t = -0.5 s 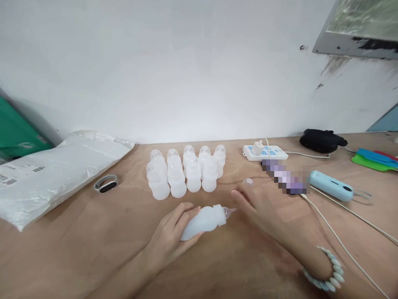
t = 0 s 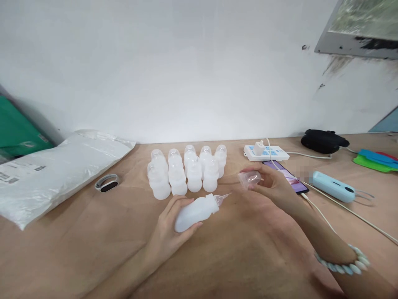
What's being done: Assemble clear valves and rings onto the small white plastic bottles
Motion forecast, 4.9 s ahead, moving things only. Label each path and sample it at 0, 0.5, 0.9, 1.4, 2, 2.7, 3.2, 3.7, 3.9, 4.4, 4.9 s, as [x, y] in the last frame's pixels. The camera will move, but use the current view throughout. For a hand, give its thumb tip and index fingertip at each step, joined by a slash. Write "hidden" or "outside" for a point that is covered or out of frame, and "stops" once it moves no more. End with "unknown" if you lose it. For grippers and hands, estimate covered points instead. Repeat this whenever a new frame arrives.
white plastic bottle: [195, 213] [199, 224] [212, 229] [232, 199] [227, 175] stops
clear ring with spout valve: [220, 200] [225, 211] [230, 207] [237, 189] hidden hidden hidden hidden hidden hidden hidden
clear dome cap: [249, 179] [227, 211] [232, 207] [239, 188] [231, 161] stops
white plastic bottle: [160, 184] [160, 184] [160, 184] [160, 184] [160, 184] [160, 184] [160, 184] [160, 184] [159, 184] [196, 240] [198, 274]
clear dome cap: [155, 169] [155, 169] [155, 169] [155, 169] [155, 169] [155, 169] [155, 169] [155, 169] [155, 169] [221, 232] [245, 253]
clear screw ring: hidden hidden hidden hidden hidden hidden hidden hidden hidden [213, 230] [225, 246]
clear spout valve: hidden hidden hidden hidden hidden hidden hidden hidden hidden [220, 226] [236, 238]
left hand: [198, 220]/[195, 205] [202, 231]/[198, 213] [217, 261]/[214, 215] [216, 250]/[212, 225] [200, 228]/[203, 227] [196, 223]/[190, 234] [196, 223]/[189, 234] [161, 185]/[143, 177] [164, 186]/[153, 181] [184, 251]/[187, 244] [186, 283]/[203, 281]
right hand: [244, 184]/[241, 173] [218, 230]/[218, 207] [225, 225]/[220, 201] [227, 202]/[234, 198] [232, 183]/[238, 187] [216, 214]/[221, 222] [217, 215]/[223, 222] [218, 216]/[224, 221] [218, 216]/[223, 221] [212, 249]/[213, 226] [242, 278]/[222, 240]

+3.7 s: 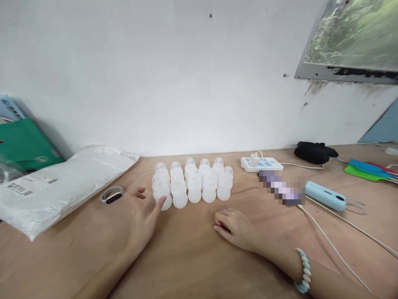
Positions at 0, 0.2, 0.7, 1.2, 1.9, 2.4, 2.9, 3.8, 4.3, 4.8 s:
white plastic bottle: [162, 193] [163, 194] [197, 248] [199, 277] [196, 234] [200, 238] [198, 248] [195, 243] [158, 198] [163, 197]
clear dome cap: [159, 179] [160, 180] [219, 237] [236, 246] [240, 199] [243, 201] stops
clear screw ring: hidden hidden [213, 239] [223, 251] [211, 216] [218, 225] [219, 242] [218, 232] [222, 215] [216, 223]
clear spout valve: hidden hidden [220, 235] [233, 243] [216, 210] [224, 222] [224, 224] [224, 227] [230, 215] [223, 221]
left hand: [164, 195]/[148, 188] [167, 197]/[157, 192] [185, 260]/[188, 252] [188, 285]/[203, 285] [201, 245]/[193, 244] [199, 246]/[198, 235] [197, 264]/[195, 253] [197, 257]/[194, 251] [167, 200]/[159, 197] [168, 210]/[159, 209]
right hand: [218, 226]/[223, 231] [218, 226]/[222, 231] [212, 254]/[212, 233] [235, 269]/[220, 243] [237, 194]/[242, 200] [216, 228]/[217, 219] [211, 238]/[216, 239] [216, 241]/[211, 228] [223, 222]/[219, 209] [216, 233]/[217, 219]

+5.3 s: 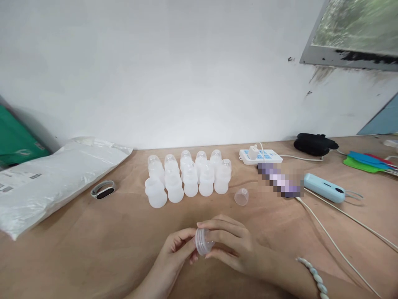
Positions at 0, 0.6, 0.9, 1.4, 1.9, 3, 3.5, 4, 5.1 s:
clear screw ring: [202, 241] [199, 253] [204, 247] [226, 221] [225, 225] hidden [226, 226] stops
clear spout valve: [208, 241] [204, 252] [203, 244] [184, 239] stops
white plastic bottle: [156, 170] [156, 170] [156, 170] [156, 170] [156, 170] [200, 225] [171, 221] [183, 235] [190, 255]
clear dome cap: [153, 161] [153, 161] [153, 161] [153, 161] [153, 161] [228, 223] [245, 185] [241, 197] [239, 198]
clear screw ring: hidden hidden hidden hidden hidden [221, 222] [189, 205] [202, 223] [209, 245]
clear spout valve: hidden hidden hidden hidden hidden [229, 222] [194, 201] [209, 220] [215, 242]
left hand: [202, 234]/[208, 244] [205, 256]/[204, 252] [204, 246]/[200, 256] [183, 227]/[177, 241] [149, 171]/[140, 161] [191, 225]/[195, 223] [182, 235]/[178, 225] [179, 236]/[180, 236] [180, 260]/[187, 256]
right hand: [207, 255]/[202, 245] [202, 271]/[192, 247] [203, 267]/[196, 240] [228, 225]/[223, 221] [222, 220]/[221, 214] [219, 222]/[221, 219] [244, 184]/[243, 180] [231, 201]/[236, 192] [204, 288]/[197, 226]

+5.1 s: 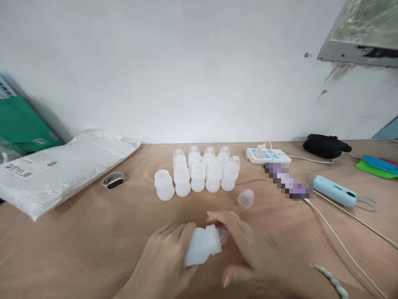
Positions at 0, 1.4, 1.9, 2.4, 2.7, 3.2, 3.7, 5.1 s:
white plastic bottle: [199, 246] [138, 184] [154, 173] [166, 165] stops
clear screw ring: [218, 238] [228, 215] [223, 214] [223, 214] [222, 215] [220, 221] [224, 229] [218, 231]
clear spout valve: [225, 235] [236, 218] [232, 215] [232, 215] [231, 216] [231, 224] [231, 226] [185, 222]
left hand: [188, 251]/[194, 247] [140, 181]/[144, 183] unknown
right hand: [213, 278]/[206, 219] [232, 223]/[229, 208] [227, 222]/[222, 209] [225, 222]/[219, 208] [224, 225]/[231, 215] [228, 231]/[223, 225] [227, 243]/[221, 220] [225, 235]/[214, 233]

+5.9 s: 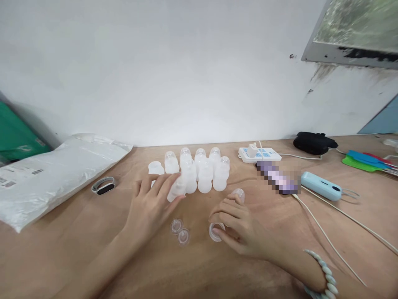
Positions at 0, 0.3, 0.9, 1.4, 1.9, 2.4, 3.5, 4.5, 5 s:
white plastic bottle: [176, 188] [189, 211] [205, 258] [193, 245] [185, 236] [189, 247] [187, 239] [179, 196] [178, 194]
clear dome cap: [183, 178] [219, 222] [237, 231] [245, 186] [239, 192] stops
clear screw ring: hidden [214, 220] [230, 237] [210, 225] [210, 231] [213, 239] [207, 234] [214, 219] [214, 220]
clear spout valve: hidden [221, 223] [238, 230] [216, 217] [218, 229] [219, 237] [215, 232] [222, 220] [223, 219]
left hand: [181, 191]/[179, 175] [202, 225]/[220, 205] [222, 298]/[218, 270] [206, 275]/[203, 242] [175, 231]/[186, 217] [180, 243]/[192, 228] [175, 234]/[186, 220] [182, 197]/[180, 184] [173, 213]/[185, 205]
right hand: [217, 226]/[212, 229] [211, 234]/[217, 212] [246, 247]/[225, 232] [248, 186]/[250, 187] [210, 247]/[207, 223] [202, 256]/[206, 237] [201, 258]/[196, 216] [217, 228]/[208, 215] [217, 227]/[209, 213]

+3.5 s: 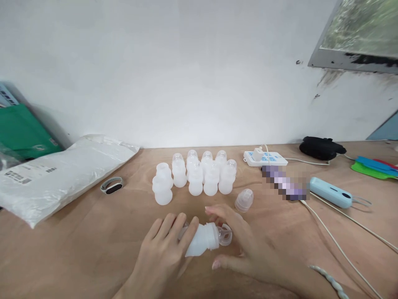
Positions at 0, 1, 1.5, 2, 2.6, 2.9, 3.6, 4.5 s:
white plastic bottle: [198, 240] [187, 197] [187, 195] [181, 188] stops
clear screw ring: [216, 236] [223, 222] [224, 222] [223, 223] [211, 233] [212, 236] [220, 241] [217, 213]
clear spout valve: [224, 234] [231, 222] [232, 222] [232, 223] [220, 233] [222, 238] [231, 240] [184, 212]
left hand: [184, 235]/[194, 222] [190, 198]/[188, 186] [181, 214]/[192, 206] [174, 199]/[188, 200] [194, 219]/[199, 215] [216, 233]/[218, 253] [224, 238]/[222, 251] [183, 209]/[182, 217]
right hand: [210, 261]/[205, 218] [226, 230]/[217, 217] [226, 230]/[219, 215] [226, 231]/[218, 217] [216, 244]/[216, 234] [219, 246]/[213, 237] [225, 253]/[217, 231] [228, 217]/[210, 214]

